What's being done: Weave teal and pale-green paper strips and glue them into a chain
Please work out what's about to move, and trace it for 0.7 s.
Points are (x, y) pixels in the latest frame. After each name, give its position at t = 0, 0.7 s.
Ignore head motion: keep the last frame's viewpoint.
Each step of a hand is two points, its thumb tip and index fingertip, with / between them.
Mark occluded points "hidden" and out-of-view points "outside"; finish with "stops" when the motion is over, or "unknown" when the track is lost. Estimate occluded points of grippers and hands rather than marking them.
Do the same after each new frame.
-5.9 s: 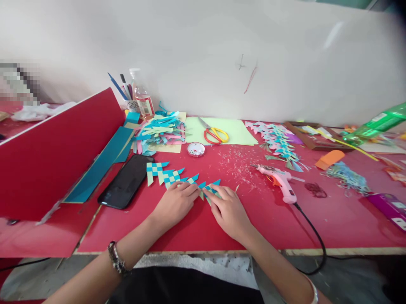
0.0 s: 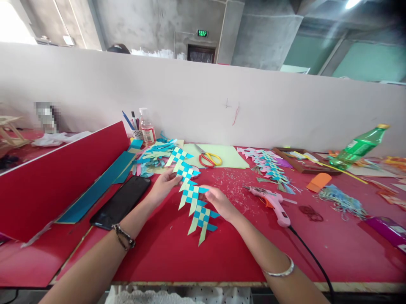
teal and pale-green woven paper chain: (192, 191) (196, 207)
left hand: (183, 177)/(182, 175) (193, 188)/(192, 188)
right hand: (204, 191)/(193, 191) (215, 178)/(210, 190)

